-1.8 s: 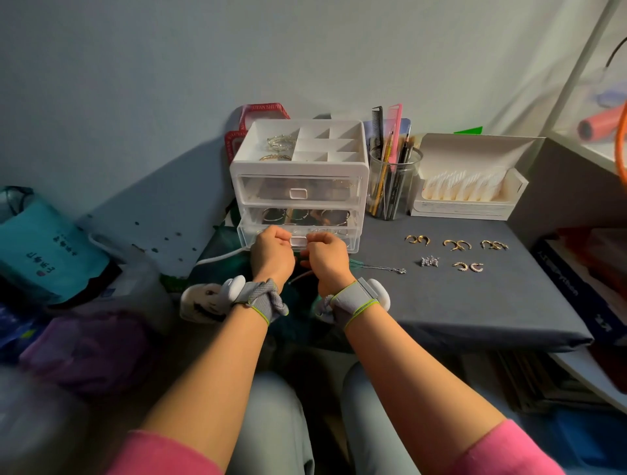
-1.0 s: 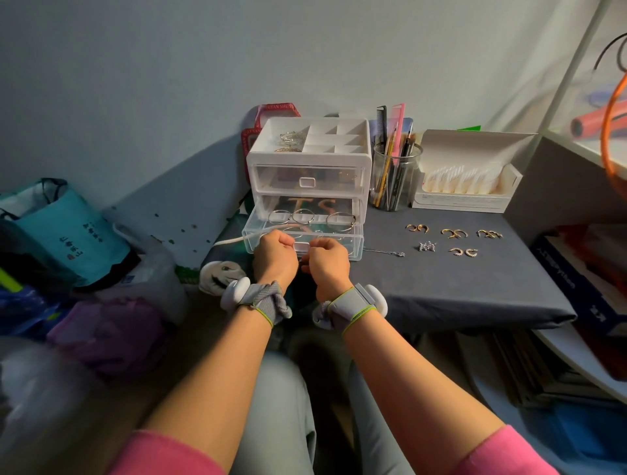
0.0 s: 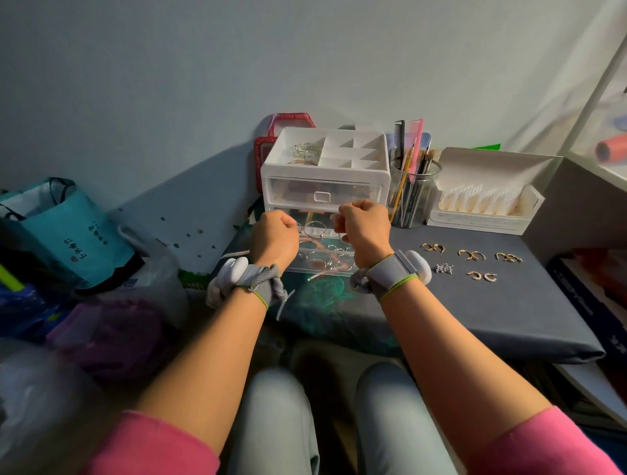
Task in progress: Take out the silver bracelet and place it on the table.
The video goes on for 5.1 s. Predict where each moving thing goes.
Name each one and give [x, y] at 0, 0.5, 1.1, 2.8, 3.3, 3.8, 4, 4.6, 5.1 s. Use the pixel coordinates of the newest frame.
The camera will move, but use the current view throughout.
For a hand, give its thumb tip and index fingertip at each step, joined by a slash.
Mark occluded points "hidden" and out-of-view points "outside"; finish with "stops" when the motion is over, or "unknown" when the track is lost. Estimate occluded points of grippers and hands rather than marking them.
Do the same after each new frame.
left hand: [286, 227]/[298, 230] [295, 220]/[304, 231] [310, 227]/[313, 236] unknown
right hand: [344, 215]/[337, 221] [338, 224]/[336, 238] [325, 259]/[324, 253] unknown

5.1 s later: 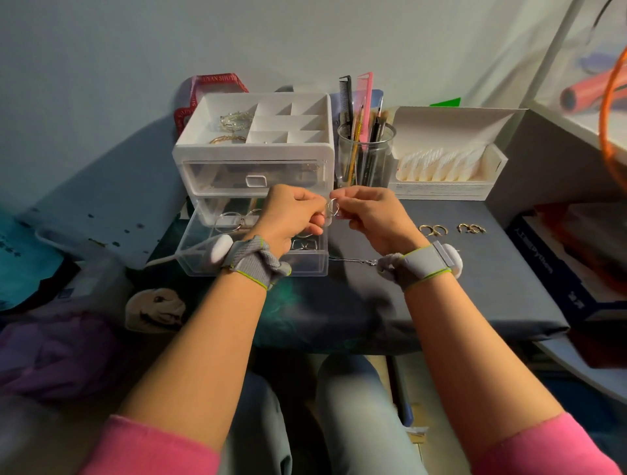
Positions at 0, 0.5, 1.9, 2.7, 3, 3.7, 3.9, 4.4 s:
medium silver hoop: [330, 209] [388, 214] [407, 222] [409, 271] stops
medium silver hoop: [335, 207] [391, 212] [420, 221] [432, 272] stops
left hand: [320, 207]/[324, 211] [380, 220]/[384, 215] [409, 225]/[416, 218] [392, 264]/[408, 267] [392, 264]/[410, 271] [392, 251]/[405, 256] [383, 236]/[397, 241] [317, 213]/[329, 218]
right hand: [339, 202]/[331, 199] [385, 215]/[383, 206] [418, 216]/[415, 209] [431, 259]/[420, 260] [430, 262]/[419, 265] [437, 247]/[426, 246] [422, 237]/[414, 237] [349, 218]/[343, 221]

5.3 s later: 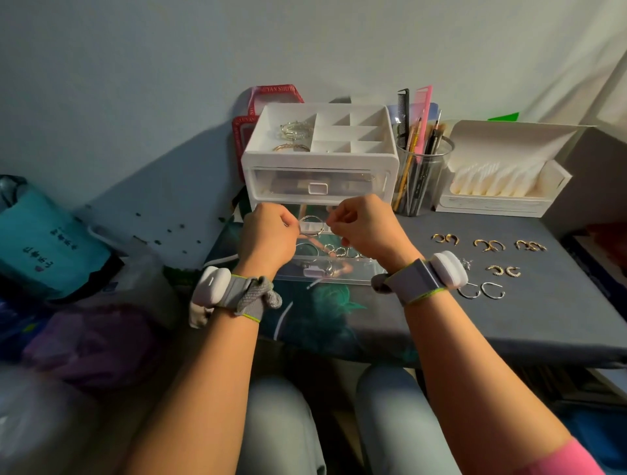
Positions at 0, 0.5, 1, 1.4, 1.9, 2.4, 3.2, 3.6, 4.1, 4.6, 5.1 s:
silver bangle bracelet: hidden hidden hidden hidden hidden [296, 220] [323, 220] [348, 223] [408, 230] [476, 260] [532, 294]
thin silver bangle bracelet: hidden hidden hidden hidden hidden [319, 218] [362, 219] [382, 223] [439, 238] [522, 266] [574, 297]
left hand: [288, 223]/[302, 230] [270, 227]/[276, 224] [277, 226]/[277, 224] [281, 230]/[278, 225] [285, 229]/[280, 226] [286, 212]/[283, 217] [293, 210]/[308, 218] [316, 214]/[331, 222] [376, 219]/[390, 228] [446, 246]/[461, 256] [499, 276]/[516, 294]
right hand: [338, 225]/[330, 228] [315, 223]/[312, 220] [315, 225]/[310, 222] [314, 223]/[310, 223] [312, 228]/[313, 221] [318, 211]/[330, 210] [388, 215]/[382, 229] [408, 224]/[404, 238] [469, 240]/[463, 255] [543, 267]/[565, 280] [599, 296]/[615, 310]

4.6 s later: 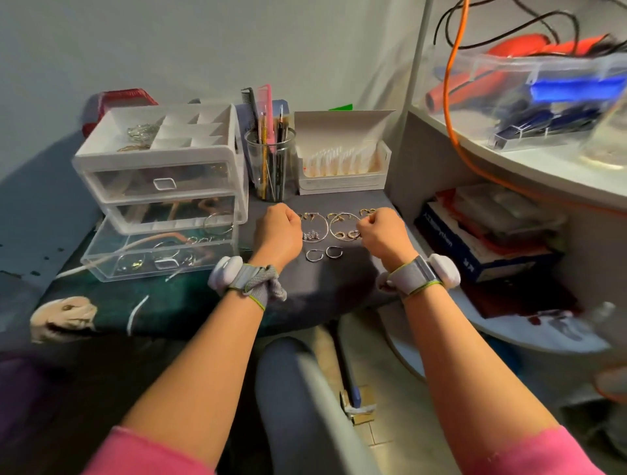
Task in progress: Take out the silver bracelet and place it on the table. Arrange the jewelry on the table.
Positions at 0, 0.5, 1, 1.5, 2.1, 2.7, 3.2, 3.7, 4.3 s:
silver bangle bracelet: [312, 227] [362, 248] [367, 257] stops
thin silver bangle bracelet: [345, 226] [391, 245] [395, 251] stops
left hand: [289, 220]/[299, 227] [338, 239]/[349, 251] [350, 248]/[353, 260] [348, 253]/[348, 259] [347, 245]/[352, 249] [334, 230]/[337, 230] [348, 227]/[343, 222] [367, 229]/[363, 227] [377, 238]/[375, 240]
right hand: [366, 226]/[373, 231] [411, 242]/[416, 249] [413, 243]/[416, 251] [410, 245]/[412, 247] [407, 241]/[410, 244] [379, 232]/[380, 231] [384, 231]/[383, 232] [387, 241]/[386, 240] [390, 244]/[388, 242]

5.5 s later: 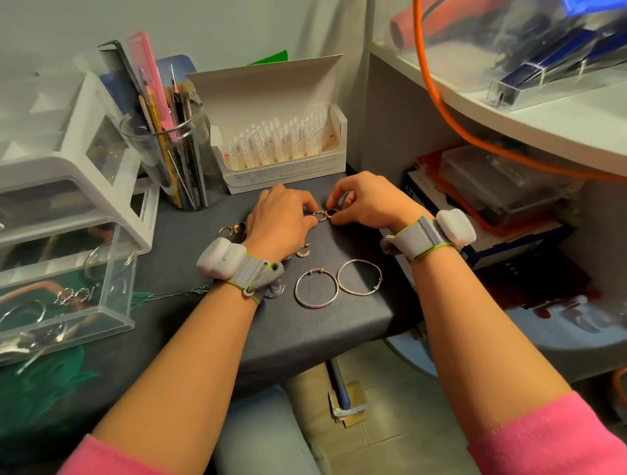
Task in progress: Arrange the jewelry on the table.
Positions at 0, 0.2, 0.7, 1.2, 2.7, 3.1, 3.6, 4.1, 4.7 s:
medium silver hoop: [275, 289] [275, 289] [275, 289] [275, 289] [275, 289] [275, 289] [246, 293] [234, 300] [234, 302]
small gold hoop earrings: [325, 214] [327, 216] [325, 218] [324, 218] [317, 234] stops
left hand: [318, 214]/[318, 205] [313, 212]/[318, 206] [256, 211]/[275, 203] [254, 215]/[274, 210] [230, 263]/[232, 256] [227, 258]/[228, 254] [235, 289]/[232, 300] [218, 290]/[219, 300] [180, 297]/[187, 286]
right hand: [332, 220]/[326, 208] [340, 223]/[328, 210] [342, 218]/[322, 209] [341, 209]/[318, 206] [240, 262]/[241, 256] [253, 257]/[248, 255] [270, 282]/[272, 278] [268, 277]/[274, 274] [268, 287]/[268, 286]

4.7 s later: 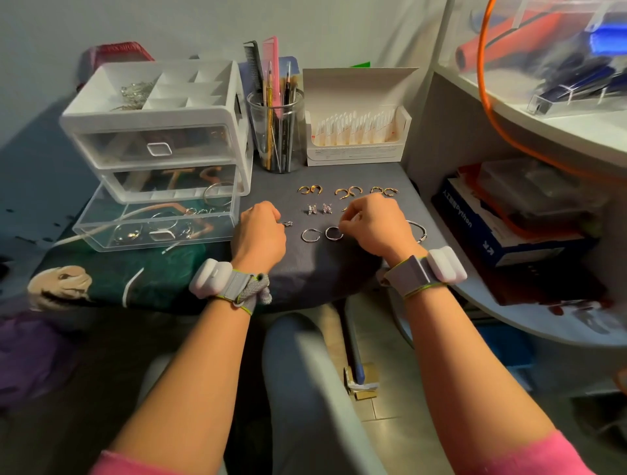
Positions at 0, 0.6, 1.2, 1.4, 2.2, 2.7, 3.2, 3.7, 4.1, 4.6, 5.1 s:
thin silver chain bracelet: [285, 224] [285, 224] [283, 221] [281, 221] [285, 217] [305, 210] [343, 217] [354, 213] [355, 213] [331, 200] [340, 197]
left hand: [275, 223]/[278, 219] [279, 231]/[291, 220] [273, 223]/[279, 212] [273, 223]/[278, 213] [279, 222]/[281, 222] [278, 213]/[284, 218] [300, 211]/[306, 218] [301, 207]/[305, 211] [302, 211]/[309, 213] [324, 193]/[329, 186] [321, 204]/[326, 198]
right hand: [340, 226]/[339, 226] [313, 238]/[311, 234] [283, 224]/[294, 215] [295, 218]/[293, 212] [297, 208]/[302, 207] [334, 189]/[330, 189] [393, 199]/[386, 199] [408, 209]/[404, 204] [406, 209]/[403, 203] [340, 203]/[330, 196] [356, 190]/[350, 191]

